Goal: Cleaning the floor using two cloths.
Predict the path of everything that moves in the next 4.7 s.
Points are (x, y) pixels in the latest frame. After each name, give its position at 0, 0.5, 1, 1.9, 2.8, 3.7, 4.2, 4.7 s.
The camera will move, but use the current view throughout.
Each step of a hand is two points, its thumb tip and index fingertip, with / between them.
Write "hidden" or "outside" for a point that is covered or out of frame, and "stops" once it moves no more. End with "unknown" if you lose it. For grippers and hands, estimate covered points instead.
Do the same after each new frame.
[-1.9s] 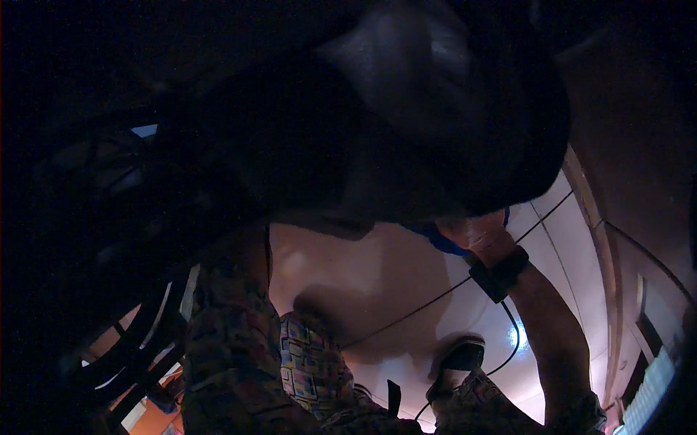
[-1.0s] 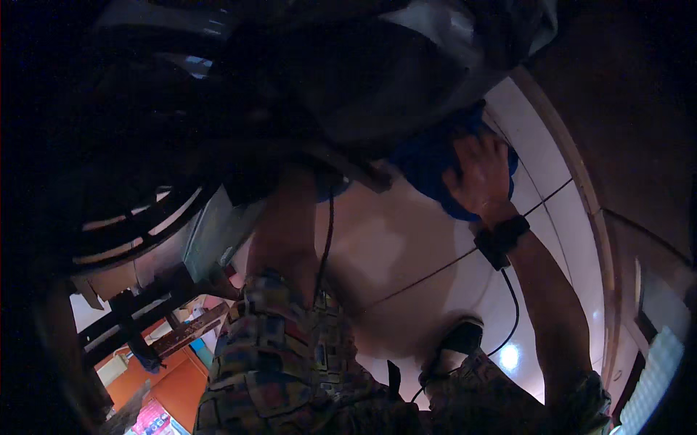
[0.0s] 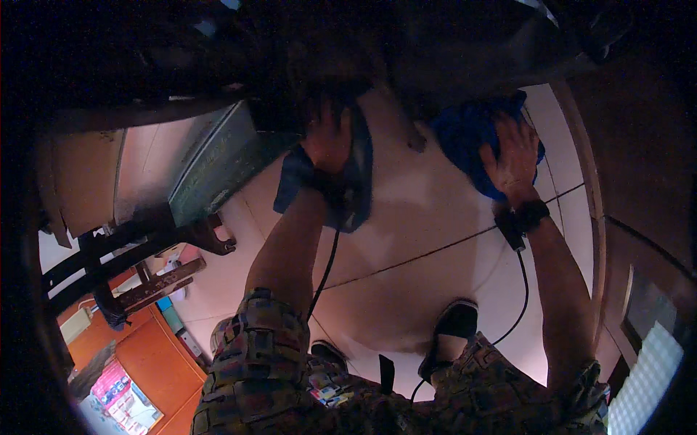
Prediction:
bright blue cloth: (485, 145) (485, 145) (485, 145) (485, 145) (485, 145) (400, 208) (355, 74) (360, 160)
gray-blue cloth with white mark: (329, 169) (337, 165) (370, 123) (346, 208) (351, 125) (321, 202) (305, 212) (315, 215)
left hand: (351, 111)/(326, 92) (346, 109)/(330, 95) (378, 65)/(365, 46) (317, 173)/(305, 154) (382, 85)/(375, 65) (336, 188)/(327, 165) (309, 193)/(296, 174) (322, 187)/(310, 168)
right hand: (484, 140)/(498, 112) (489, 139)/(503, 111) (491, 141)/(504, 115) (492, 137)/(504, 111) (487, 141)/(500, 117) (404, 217)/(400, 186) (342, 72)/(352, 52) (361, 167)/(352, 145)

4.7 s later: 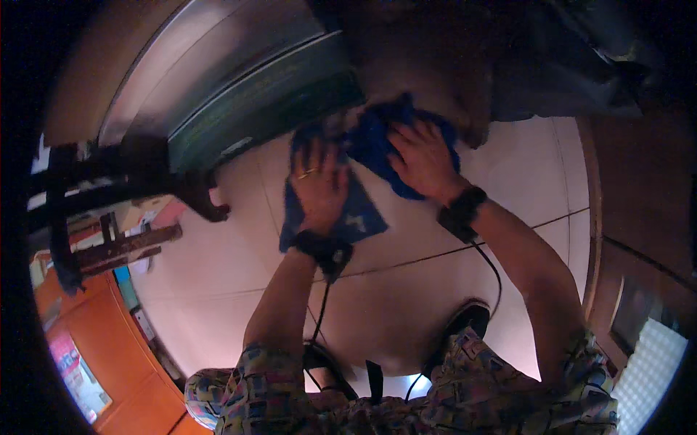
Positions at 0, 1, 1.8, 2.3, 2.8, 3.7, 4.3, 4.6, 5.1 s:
bright blue cloth: (401, 144) (439, 176) (431, 177) (443, 177) (434, 190) (408, 74) (427, 208) (423, 204) (421, 202)
gray-blue cloth with white mark: (329, 196) (301, 184) (248, 193) (351, 148) (319, 198) (286, 209) (287, 202) (281, 193) (294, 191)
left hand: (342, 167)/(335, 143) (317, 139)/(306, 119) (243, 156)/(228, 149) (390, 111)/(383, 98) (328, 194)/(332, 175) (276, 190)/(264, 178) (257, 184)/(247, 172) (251, 172)/(231, 172) (284, 157)/(275, 137)
right hand: (393, 152)/(390, 128) (442, 180)/(443, 150) (435, 185)/(434, 155) (437, 188)/(431, 161) (439, 194)/(435, 165) (391, 71)/(400, 48) (442, 212)/(430, 182) (435, 206)/(428, 174) (434, 206)/(425, 176)

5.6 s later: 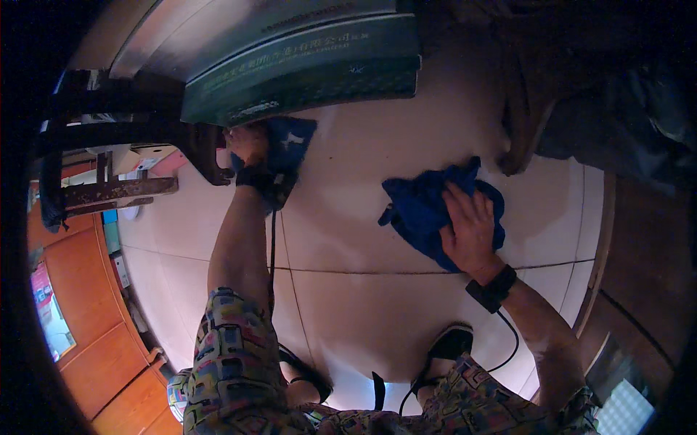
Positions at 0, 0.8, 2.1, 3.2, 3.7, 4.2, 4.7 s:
bright blue cloth: (441, 213) (453, 211) (456, 141) (459, 173) (462, 179) stops
gray-blue cloth with white mark: (277, 150) (385, 141) (288, 191) (296, 213) stops
clump of dust and debris: hidden hidden hidden (404, 226) (406, 222) (399, 217) (291, 148)
left hand: (278, 112)/(261, 103) (431, 117)/(444, 100) (274, 152)/(272, 137) (358, 200)/(362, 170) (392, 221)/(403, 212) (390, 221)/(394, 212) (292, 157)/(289, 146)
right hand: (456, 224)/(457, 190) (452, 220)/(449, 190) (484, 134)/(481, 96) (466, 178)/(474, 148) (451, 197)/(457, 169) (427, 226)/(425, 208) (406, 227)/(405, 214)

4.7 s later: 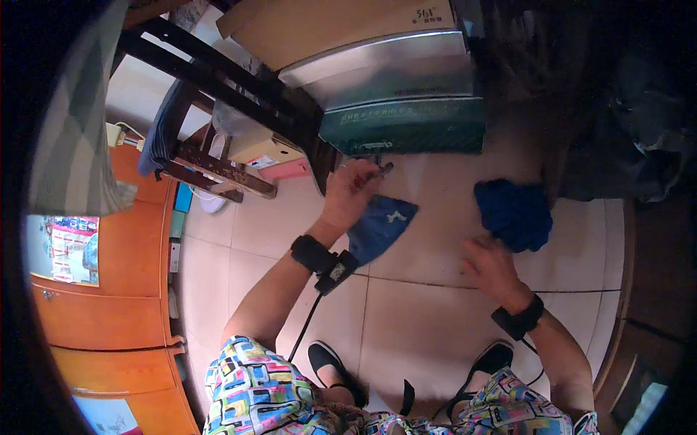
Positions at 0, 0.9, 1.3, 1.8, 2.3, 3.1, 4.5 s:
bright blue cloth: (513, 214) (513, 214) (513, 214) (514, 213) (521, 218) (515, 223) (518, 146)
gray-blue cloth with white mark: (376, 223) (376, 223) (376, 223) (374, 213) (409, 174) (376, 165) (462, 205)
clump of dust and debris: (382, 170) (411, 105) (403, 93) stops
left hand: (380, 181)/(377, 172) (399, 110)/(404, 98) (364, 116)/(362, 89) (369, 211)/(359, 190) (405, 172)/(384, 156) (385, 158)/(372, 144) (467, 208)/(456, 172)
right hand: (467, 259)/(468, 247) (464, 278)/(461, 266) (481, 267)/(479, 252) (509, 219)/(505, 193) (521, 220)/(524, 196) (509, 231)/(514, 204) (497, 157)/(503, 143)

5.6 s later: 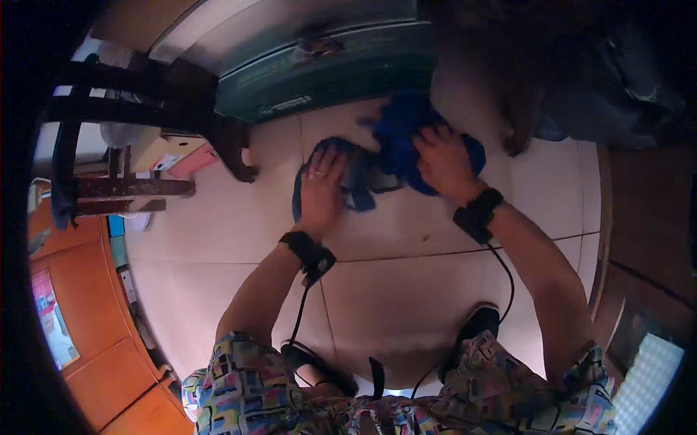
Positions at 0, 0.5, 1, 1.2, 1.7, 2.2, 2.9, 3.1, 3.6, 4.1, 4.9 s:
bright blue cloth: (425, 141) (409, 150) (520, 154) (506, 156) (499, 163) (484, 166) (486, 166) (491, 166) (491, 173) (476, 159) (510, 189)
gray-blue cloth with white mark: (343, 176) (321, 147) (433, 215) (433, 234) (307, 184) (347, 218) (369, 205) (420, 201) (377, 162) (372, 237) (343, 258)
left hand: (335, 184)/(341, 150) (330, 136)/(320, 120) (472, 214)/(472, 192) (463, 256)/(480, 231) (306, 196)/(300, 179) (319, 187)/(324, 193) (381, 198)/(366, 171) (434, 205)/(432, 178) (378, 152)/(369, 127) (375, 236)/(369, 206) (336, 268)/(344, 246)
right hand: (424, 153)/(415, 130) (416, 151)/(400, 123) (559, 154)/(545, 121) (534, 151)/(531, 126) (520, 155)/(515, 130) (499, 163)/(503, 131) (499, 162)/(501, 141) (506, 158)/(508, 137) (511, 173)/(517, 156) (456, 165)/(473, 141) (510, 199)/(522, 172)

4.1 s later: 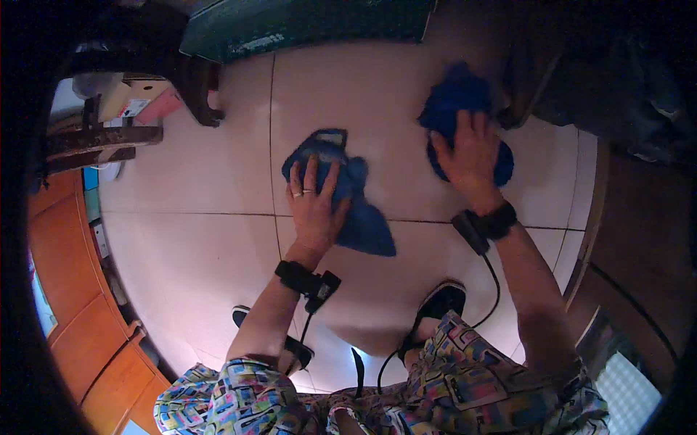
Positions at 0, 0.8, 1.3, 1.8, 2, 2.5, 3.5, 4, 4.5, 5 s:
bright blue cloth: (465, 125) (497, 164) (278, 147) (412, 78) (368, 76) (272, 113) (325, 101) (316, 106) (333, 99) (323, 102)
gray-blue cloth with white mark: (338, 194) (305, 213) (225, 199) (206, 204) (207, 196) (212, 168) (247, 73) (259, 90) (268, 99) (260, 97)
left hand: (342, 193)/(338, 160) (297, 224)/(306, 200) (219, 201)/(216, 181) (202, 203)/(194, 182) (206, 192)/(196, 170) (213, 157)/(201, 139) (210, 54)/(239, 43) (242, 68)/(242, 62) (260, 102)/(254, 94) (258, 80)/(236, 71)
right hand: (441, 128)/(464, 106) (496, 175)/(514, 149) (302, 141)/(288, 111) (374, 66)/(391, 41) (333, 69)/(344, 40) (283, 133)/(262, 116) (337, 131)/(317, 105) (322, 138)/(304, 113) (334, 131)/(316, 105) (327, 130)/(307, 105)

